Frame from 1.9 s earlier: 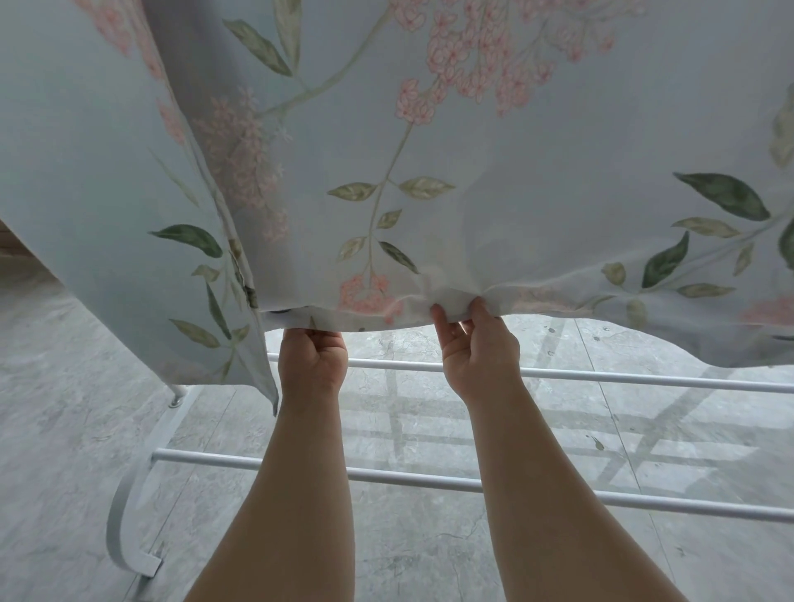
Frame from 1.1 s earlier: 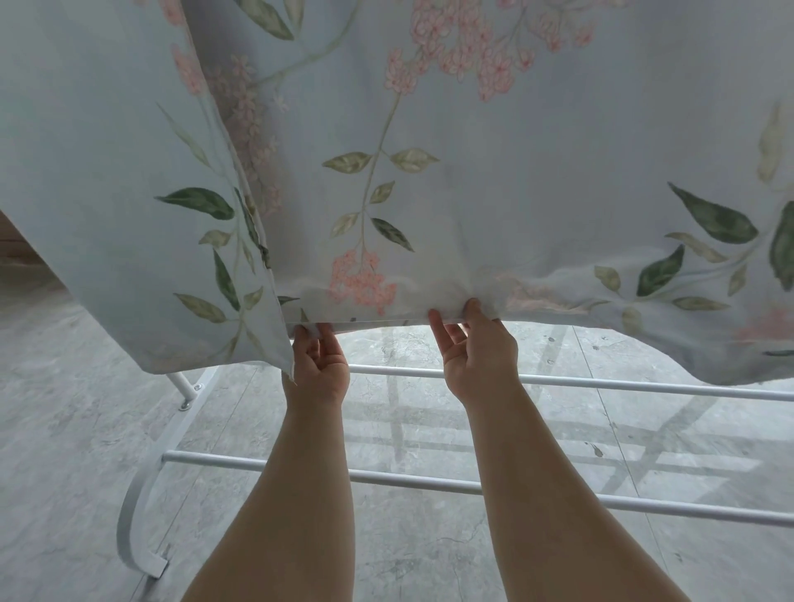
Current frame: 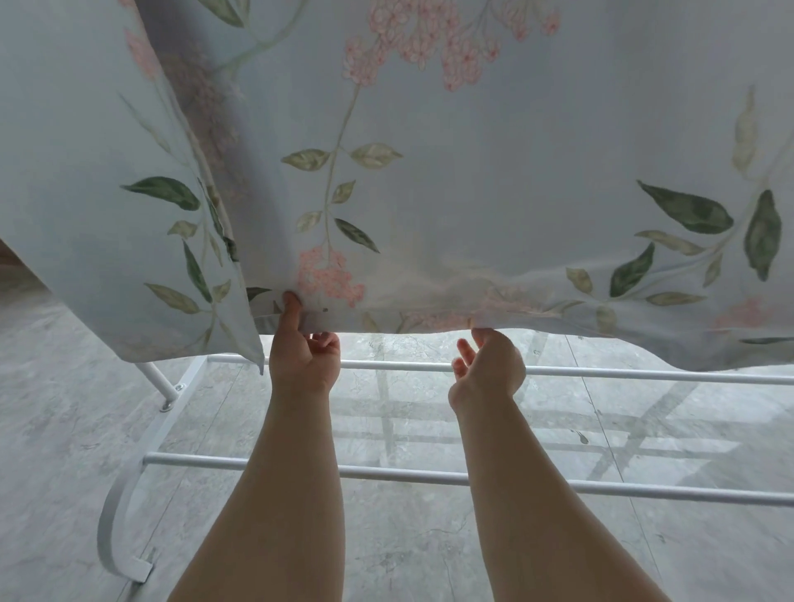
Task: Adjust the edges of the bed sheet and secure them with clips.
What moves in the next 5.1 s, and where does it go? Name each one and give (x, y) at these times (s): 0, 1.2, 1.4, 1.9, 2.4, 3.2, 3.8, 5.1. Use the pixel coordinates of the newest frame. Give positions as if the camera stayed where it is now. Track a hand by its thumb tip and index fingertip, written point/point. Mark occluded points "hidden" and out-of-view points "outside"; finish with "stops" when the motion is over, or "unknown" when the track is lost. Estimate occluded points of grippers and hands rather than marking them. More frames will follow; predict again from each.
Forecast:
floral bed sheet: (409, 168) (391, 161) (394, 160) (335, 155) (287, 149) (342, 168) (349, 166) (335, 158)
left hand: (296, 289)/(305, 298) (289, 294)/(295, 295) (290, 293)/(296, 297) (104, 415)/(154, 398) (101, 328)/(127, 318) (168, 288)/(180, 269) (175, 290)/(181, 275) (147, 323)/(148, 302)
right hand: (469, 338)/(471, 329) (473, 306)/(468, 308) (470, 305)/(468, 309) (211, 420)/(268, 364) (234, 303)/(254, 315) (289, 290)/(290, 293) (298, 292)/(306, 296) (304, 288)/(310, 285)

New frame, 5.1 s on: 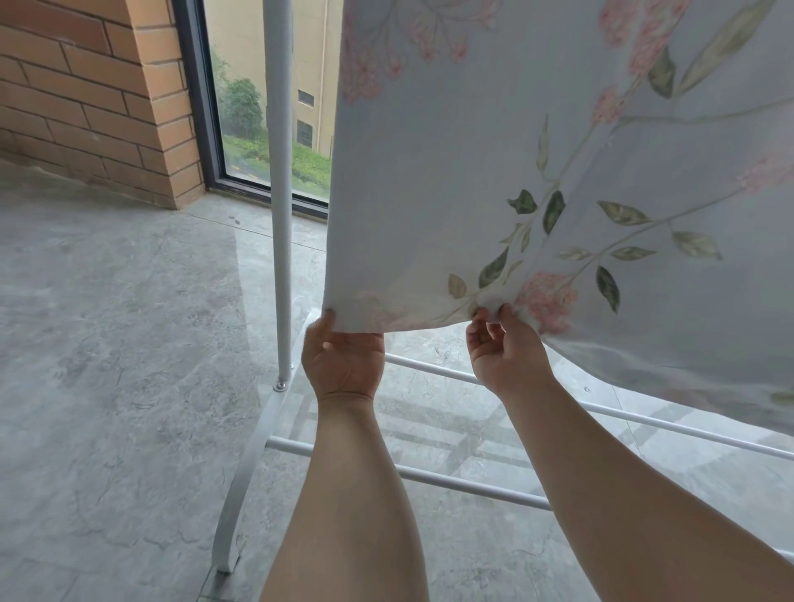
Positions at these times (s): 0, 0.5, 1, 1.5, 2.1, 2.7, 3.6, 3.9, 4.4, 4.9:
floral bed sheet: (564, 186) (555, 180) (561, 165) (571, 167) (581, 169) (587, 161) (581, 156) (581, 153) (583, 152) (576, 152)
left hand: (339, 306)/(346, 284) (373, 297)/(376, 286) (371, 308)/(366, 290) (374, 299)/(370, 291) (388, 304)/(376, 284) (365, 305)/(344, 277) (379, 288)/(353, 287) (380, 292)/(348, 286) (365, 308)/(359, 288) (347, 304)/(344, 307)
right hand: (489, 302)/(488, 299) (429, 316)/(466, 327) (434, 262)/(455, 241) (419, 273)/(415, 269) (409, 252)/(409, 269) (408, 254)/(405, 270) (391, 255)/(393, 269) (392, 250)/(395, 265) (390, 248)/(393, 261) (401, 275)/(387, 272)

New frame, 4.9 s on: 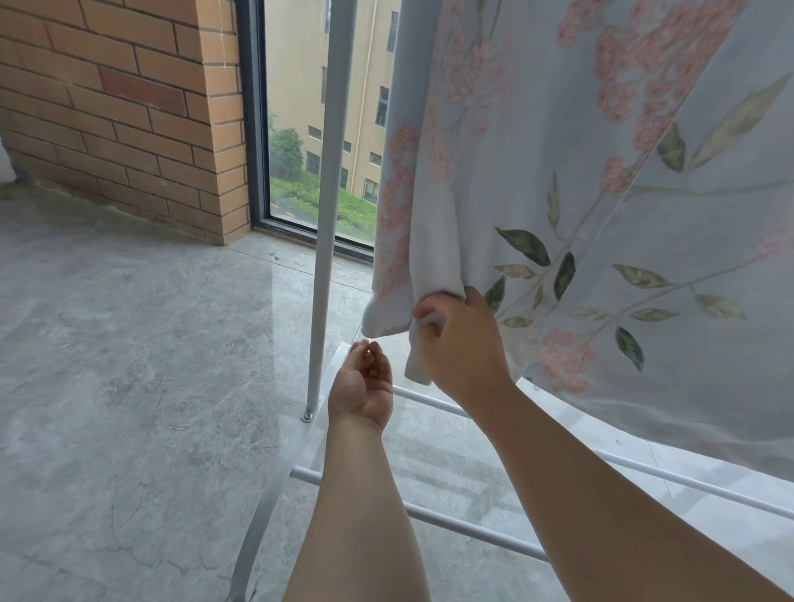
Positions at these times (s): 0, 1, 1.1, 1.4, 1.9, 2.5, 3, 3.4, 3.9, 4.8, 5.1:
floral bed sheet: (595, 211) (603, 234) (602, 239) (579, 239) (583, 255) (704, 276) outside outside outside outside outside
left hand: (376, 341)/(373, 344) (439, 322)/(437, 302) (420, 311)/(432, 293) (405, 303)/(420, 297) (384, 314)/(393, 326) (623, 448)/(583, 400) (643, 368)/(640, 348) (625, 406)/(605, 404) outside outside outside
right hand: (428, 317)/(415, 314) (589, 399)/(588, 392) (654, 405)/(636, 393) (729, 410)/(690, 386) (692, 433)/(699, 415) outside/(743, 461) outside outside outside outside outside

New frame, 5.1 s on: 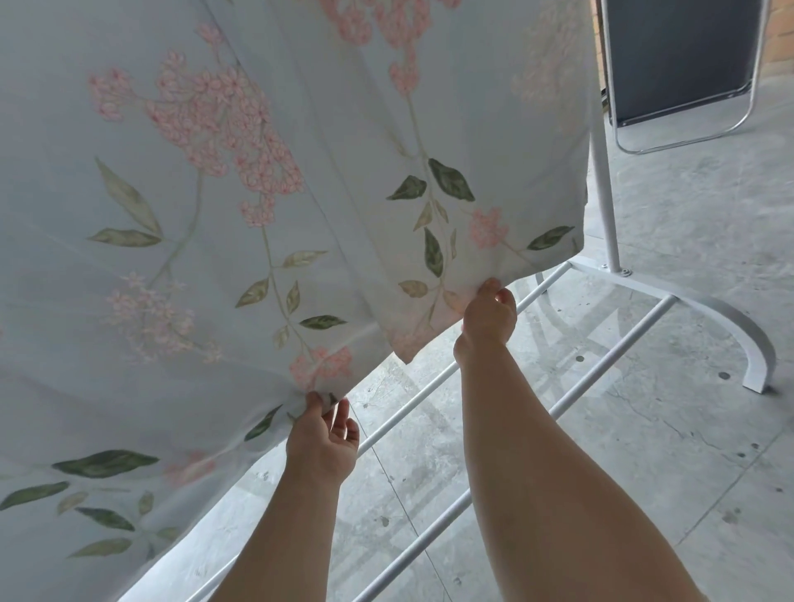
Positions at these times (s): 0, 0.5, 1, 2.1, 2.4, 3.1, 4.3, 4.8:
floral bed sheet: (261, 230) (266, 225) (271, 221) (396, 215) (391, 235) (400, 12) hidden hidden

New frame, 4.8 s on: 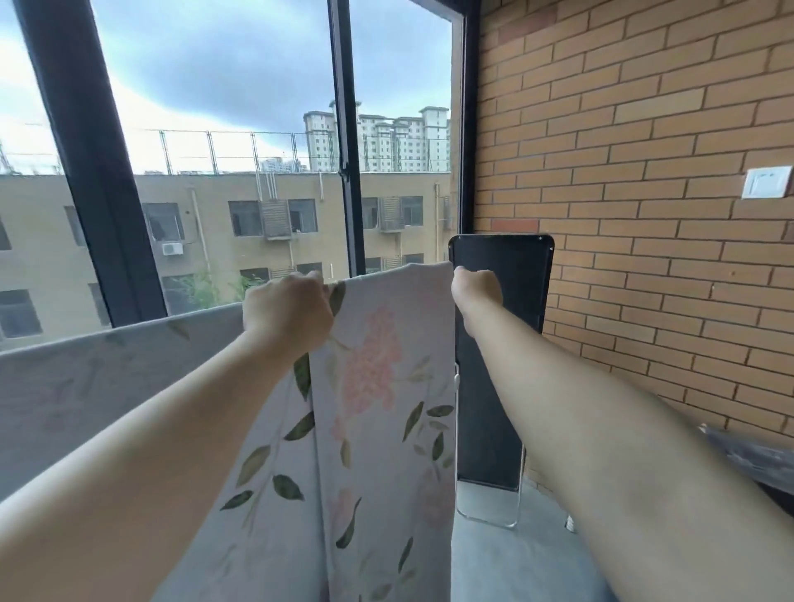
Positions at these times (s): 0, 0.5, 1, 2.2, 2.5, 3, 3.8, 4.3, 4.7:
floral bed sheet: (279, 453) (287, 445) (295, 441) (309, 434) (309, 431) (313, 430) (318, 443) (285, 483) (202, 529)
left hand: (317, 283)/(313, 296) (317, 302)/(302, 302) (297, 279)/(290, 303) (319, 278)/(319, 292) (311, 278)/(308, 288) (322, 284)/(315, 303) (361, 267)/(344, 294) (199, 291)/(162, 319) outside
right hand: (462, 271)/(462, 282) (445, 263)/(444, 272) (448, 264)/(443, 269) (452, 258)/(446, 265) (455, 260)/(448, 263) (454, 259)/(448, 266) (386, 235)/(384, 254) (362, 260)/(369, 289) (296, 283)/(310, 306)

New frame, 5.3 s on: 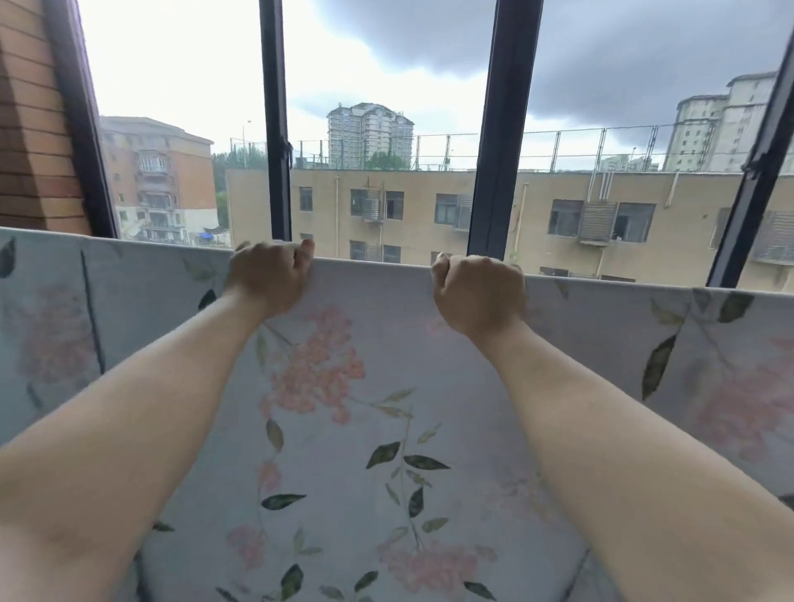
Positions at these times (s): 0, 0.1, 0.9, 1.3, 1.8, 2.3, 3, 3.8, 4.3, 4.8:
floral bed sheet: (385, 434) (368, 434) (292, 421) (250, 422) (237, 404) (223, 383) (133, 378) (99, 391) (83, 381) (99, 371)
left hand: (305, 240)/(293, 264) (263, 242)/(261, 251) (175, 232)/(174, 260) (180, 231)/(183, 257) (147, 230)/(143, 259) (127, 222)/(105, 251) (74, 219)/(82, 241) outside outside outside
right hand: (447, 256)/(461, 290) (452, 256)/(464, 290) (339, 248)/(352, 279) (221, 240)/(244, 259) (230, 239)/(245, 269) (182, 239)/(206, 268) (94, 226)/(130, 248) (74, 214)/(93, 239) (80, 230)/(103, 239) (111, 213)/(113, 219)

